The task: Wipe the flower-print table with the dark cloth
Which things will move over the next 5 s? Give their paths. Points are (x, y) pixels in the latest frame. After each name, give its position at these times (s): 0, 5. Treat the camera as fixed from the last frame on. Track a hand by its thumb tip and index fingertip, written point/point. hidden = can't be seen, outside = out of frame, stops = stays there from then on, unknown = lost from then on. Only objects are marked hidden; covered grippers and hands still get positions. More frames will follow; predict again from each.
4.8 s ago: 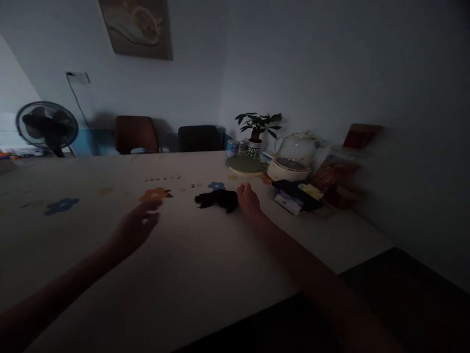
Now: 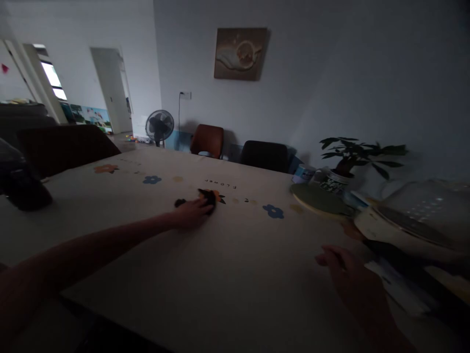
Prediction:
dark cloth: (203, 201) (150, 169)
left hand: (206, 216)/(210, 207) (154, 166)/(150, 169)

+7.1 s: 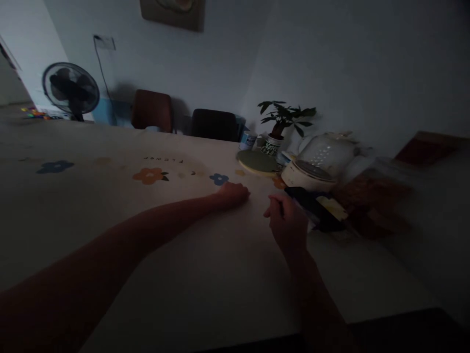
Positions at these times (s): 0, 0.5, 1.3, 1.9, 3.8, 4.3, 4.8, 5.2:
dark cloth: hidden hidden (74, 158) hidden hidden (88, 239) (138, 235) (41, 198)
left hand: (249, 194)/(241, 196) (218, 155)/(213, 156) (92, 148)/(81, 152) (141, 167)/(135, 174) outside (114, 229)/(110, 233) (128, 246)/(144, 226) (34, 197)/(40, 189)
right hand: (273, 199)/(268, 198) (266, 202)/(261, 202) (259, 208)/(258, 207) (252, 207)/(253, 206) unknown

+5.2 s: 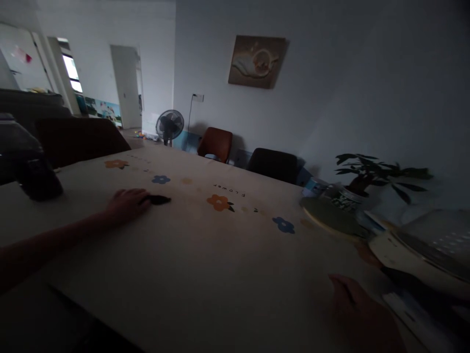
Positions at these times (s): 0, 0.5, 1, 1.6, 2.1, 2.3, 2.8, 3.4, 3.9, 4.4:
dark cloth: (149, 201) (177, 199) (273, 275) (219, 262) (110, 196) (120, 198) (207, 278) outside (181, 279) (83, 201)
left hand: (148, 200)/(149, 194) (180, 206)/(183, 195) (265, 281)/(278, 278) (206, 277)/(218, 267) (109, 197)/(111, 193) (118, 205)/(122, 196) (183, 343)/(216, 305) outside (151, 308)/(177, 290) (70, 217)/(77, 217)
right hand: (333, 282)/(327, 280) (331, 280)/(324, 281) (334, 283)/(327, 280) (330, 283)/(325, 279) (329, 282)/(324, 281) (329, 282)/(323, 279) (329, 279)/(322, 275) (381, 286)/(368, 282) (352, 282)/(350, 285) (331, 262)/(325, 266)

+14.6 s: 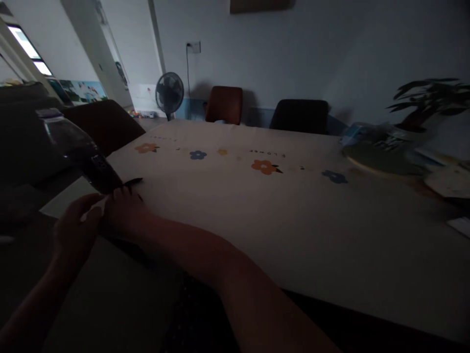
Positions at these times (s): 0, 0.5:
dark cloth: (125, 194) (164, 205)
left hand: (100, 207)/(101, 196) (162, 207)/(161, 196)
right hand: (94, 220)/(111, 203) (168, 215)/(165, 200)

